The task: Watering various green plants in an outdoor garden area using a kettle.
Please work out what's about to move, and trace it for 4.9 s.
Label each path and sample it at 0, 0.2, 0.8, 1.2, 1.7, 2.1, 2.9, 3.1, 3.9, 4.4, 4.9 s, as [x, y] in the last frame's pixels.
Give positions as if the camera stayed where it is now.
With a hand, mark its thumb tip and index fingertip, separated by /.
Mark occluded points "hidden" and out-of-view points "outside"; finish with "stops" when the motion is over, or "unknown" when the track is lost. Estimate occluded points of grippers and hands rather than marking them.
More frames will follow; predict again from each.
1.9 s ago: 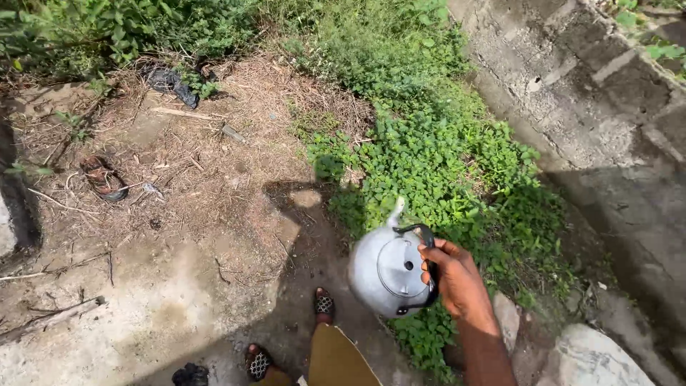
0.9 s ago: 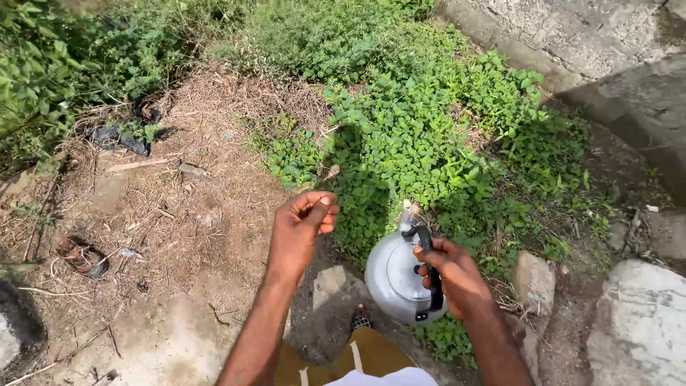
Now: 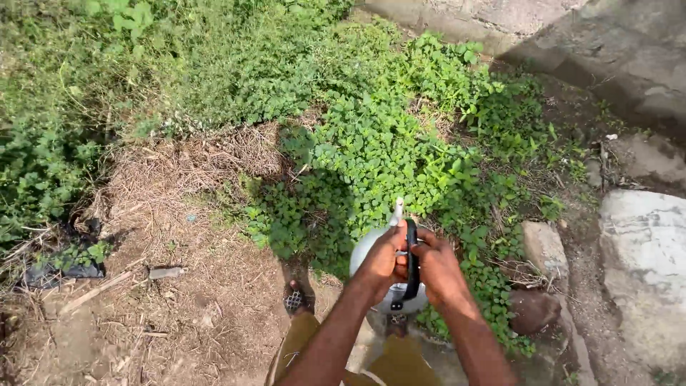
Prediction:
silver kettle with black handle: [390, 270] [387, 264] [393, 272] [393, 267] [395, 265] [390, 243] [388, 240] [392, 240] [399, 236] [391, 253] [396, 260]
left hand: [398, 229]/[411, 246] [399, 220]/[407, 225] [384, 213]/[399, 226] [382, 205]/[399, 225] [378, 196]/[399, 223] [381, 176]/[402, 201] [372, 161]/[395, 189] [368, 161]/[392, 183] [371, 172]/[389, 197] [380, 191]/[386, 208] [381, 195]/[390, 213]
right hand: [413, 250]/[404, 237] [405, 240]/[396, 227] [390, 235]/[386, 217] [390, 229]/[386, 212] [390, 222]/[382, 205] [389, 204]/[381, 185] [382, 191]/[373, 183] [387, 189]/[379, 190] [394, 207]/[387, 210] [397, 221]/[391, 224] [395, 227]/[388, 231]

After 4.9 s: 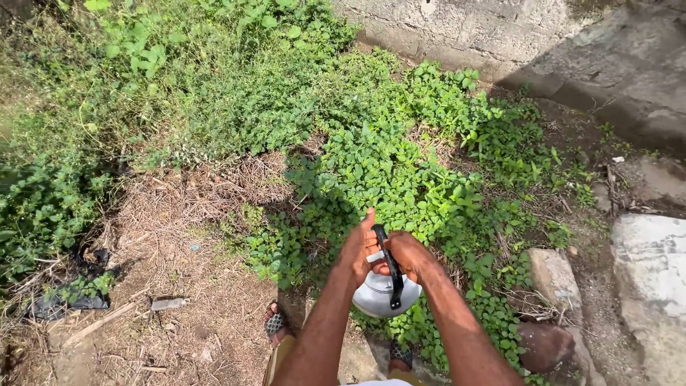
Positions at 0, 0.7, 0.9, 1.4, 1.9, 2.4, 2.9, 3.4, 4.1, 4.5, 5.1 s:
silver kettle with black handle: [384, 280] [386, 288] [388, 286] [389, 287] [367, 263] [351, 260] [379, 257] [382, 260] [397, 257] [402, 260] [411, 261]
left hand: [368, 215]/[380, 232] [377, 216]/[380, 229] [379, 218]/[381, 231] [372, 219]/[382, 236] [344, 212]/[353, 225] [332, 204]/[338, 216] [363, 201]/[371, 210] [364, 207]/[372, 210] [349, 211]/[359, 212] [351, 211]/[361, 213] [352, 215]/[361, 217]
right hand: [384, 246]/[378, 250] [390, 244]/[381, 252] [388, 242]/[383, 249] [385, 241]/[381, 249] [359, 228]/[355, 237] [348, 219]/[343, 228] [373, 211]/[367, 220] [383, 212]/[378, 218] [398, 209]/[392, 217] [408, 211]/[403, 219] [417, 216]/[411, 221]

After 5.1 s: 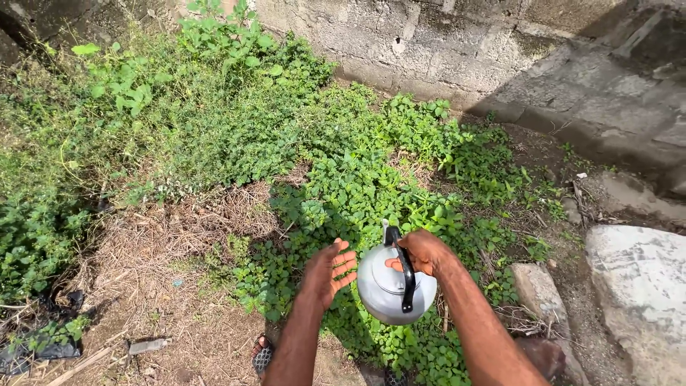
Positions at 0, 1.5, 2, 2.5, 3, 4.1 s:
silver kettle with black handle: [397, 284] [368, 279] [357, 299] [368, 323] [399, 374] outside
left hand: [337, 242]/[346, 243] [362, 235]/[371, 242] [352, 251]/[359, 259] [370, 275]/[379, 281] [434, 360]/[438, 369] outside
right hand: [399, 239]/[394, 245] [361, 238]/[357, 242] [349, 256]/[349, 265] [372, 284]/[370, 286] [422, 361]/[417, 359] outside

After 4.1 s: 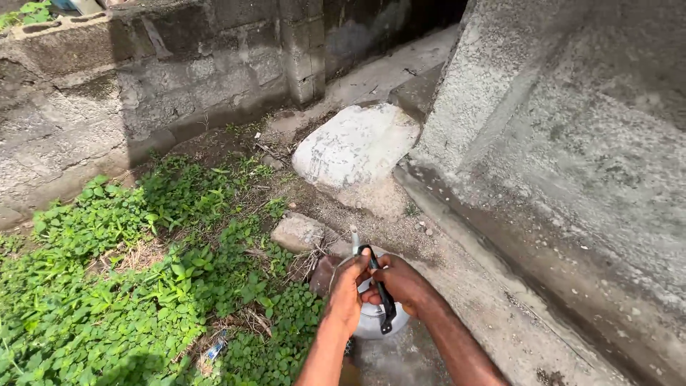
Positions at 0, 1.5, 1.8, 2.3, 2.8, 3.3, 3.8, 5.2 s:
silver kettle with black handle: [373, 302] [368, 92] [341, 61] [319, 27] [295, 19] [257, 49] [217, 73] [161, 68]
left hand: [365, 253]/[371, 264] [348, 60]/[355, 76] [323, 32]/[328, 48] [302, 9]/[304, 24] [276, 5]/[280, 16] [240, 23]/[247, 39] [191, 41]/[203, 55] [113, 49]/[134, 58]
right hand: [372, 271]/[368, 272] [406, 27]/[404, 32] [401, 15]/[398, 19] [342, 26]/[336, 31] [294, 22]/[285, 25] [261, 52]/[262, 57] [217, 74]/[223, 82] [154, 82]/[160, 85]

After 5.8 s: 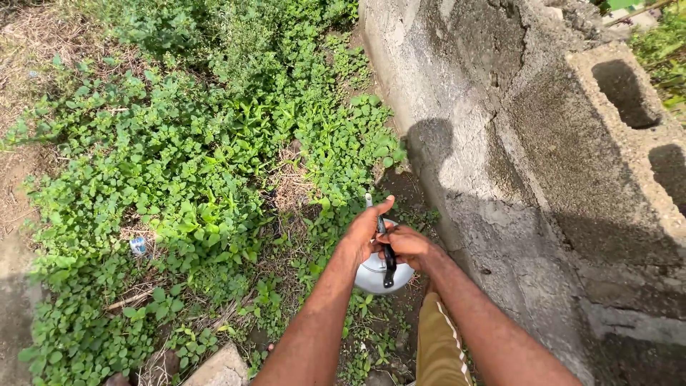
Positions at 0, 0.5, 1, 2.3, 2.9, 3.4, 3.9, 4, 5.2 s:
silver kettle with black handle: [379, 258] [380, 253] [379, 253] [387, 271] [375, 290] [368, 318] [366, 278] [366, 268] [369, 237]
left hand: [389, 199]/[388, 219] [384, 183]/[383, 200] [390, 188]/[389, 207] [401, 209]/[397, 221] [394, 237]/[386, 245] [384, 255]/[375, 259] [378, 219]/[376, 231] [374, 208]/[372, 217] [223, 308]/[238, 275]
right hand: [379, 237]/[376, 239] [375, 222]/[372, 226] [378, 227]/[375, 230] [386, 243]/[385, 247] [381, 272]/[375, 273] [372, 290]/[368, 294] [368, 250]/[364, 256] [368, 233]/[364, 240] [374, 221]/[372, 225]

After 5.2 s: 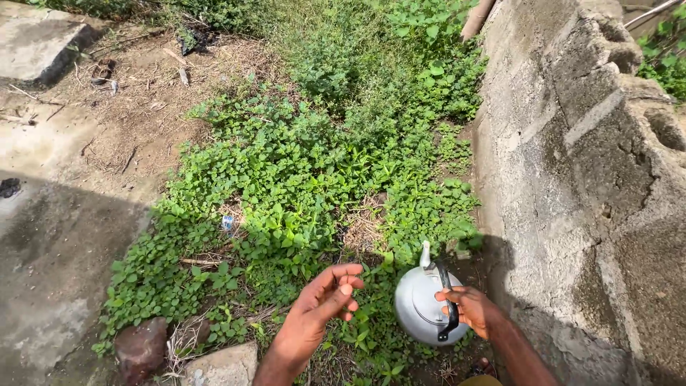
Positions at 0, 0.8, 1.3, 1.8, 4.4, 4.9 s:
silver kettle with black handle: [432, 306] [382, 354] [338, 313] [318, 271] hidden hidden
right hand: [443, 293]/[438, 296] [385, 353]/[390, 361] [347, 297]/[347, 307] [327, 250]/[323, 258] unknown

